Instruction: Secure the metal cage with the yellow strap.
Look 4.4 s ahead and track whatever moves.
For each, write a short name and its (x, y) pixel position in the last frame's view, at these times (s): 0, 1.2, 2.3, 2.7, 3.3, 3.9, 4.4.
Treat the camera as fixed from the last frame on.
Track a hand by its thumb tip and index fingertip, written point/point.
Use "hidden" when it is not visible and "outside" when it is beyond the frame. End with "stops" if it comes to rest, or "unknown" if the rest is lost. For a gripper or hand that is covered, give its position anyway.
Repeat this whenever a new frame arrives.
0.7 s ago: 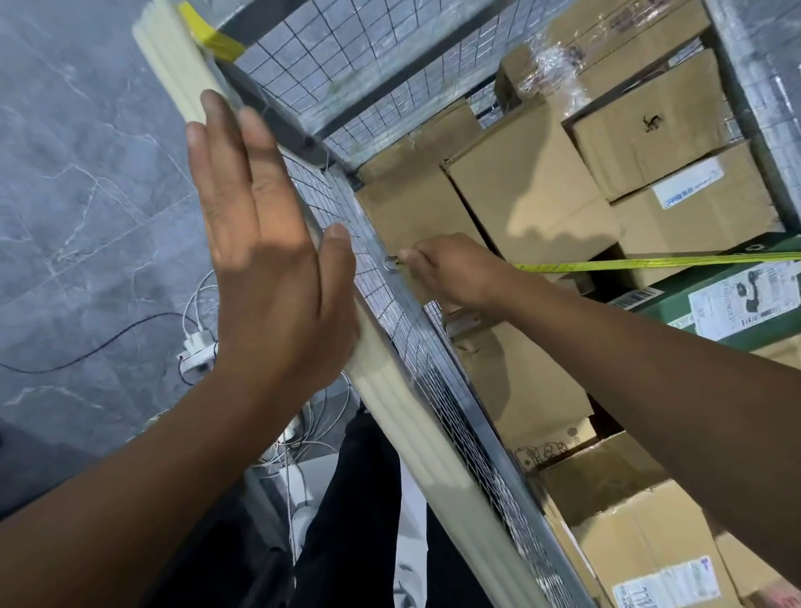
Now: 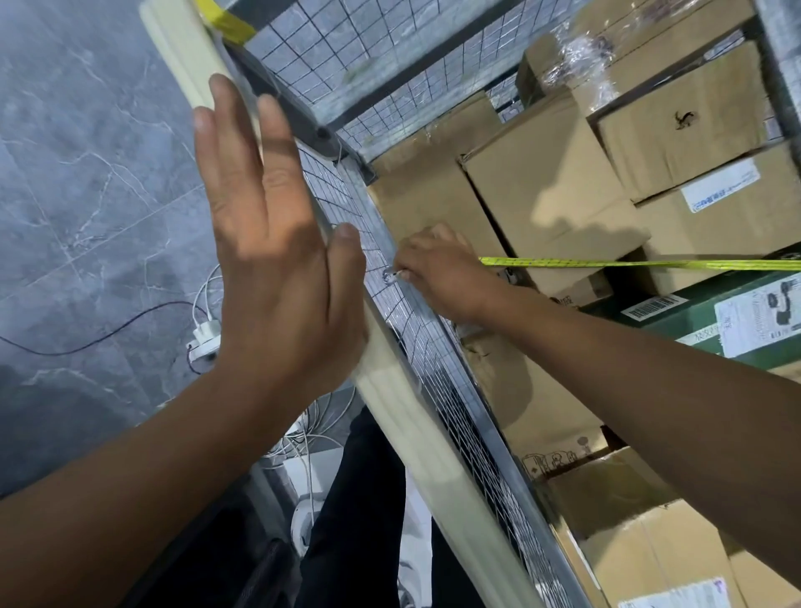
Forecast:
yellow strap with metal hooks: (613, 263) (679, 246) (679, 246) outside hidden outside outside
left hand: (325, 224)/(253, 115) (330, 217)/(264, 106) outside outside unknown
right hand: (403, 273)/(398, 271) (423, 286)/(439, 218) outside outside unknown

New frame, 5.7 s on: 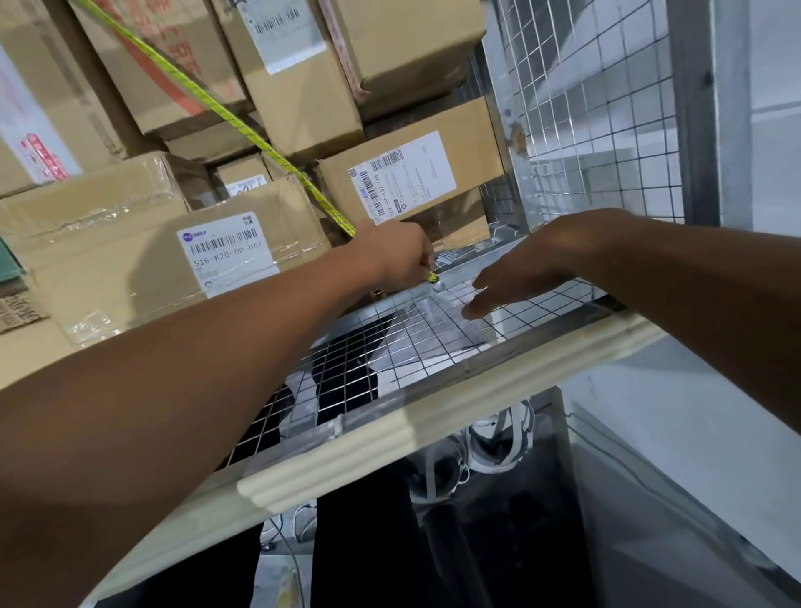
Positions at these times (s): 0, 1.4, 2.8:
yellow strap with metal hooks: (238, 125) (248, 144) (243, 133)
left hand: (423, 264)/(424, 272) (435, 304)/(441, 299) (417, 285)/(425, 288)

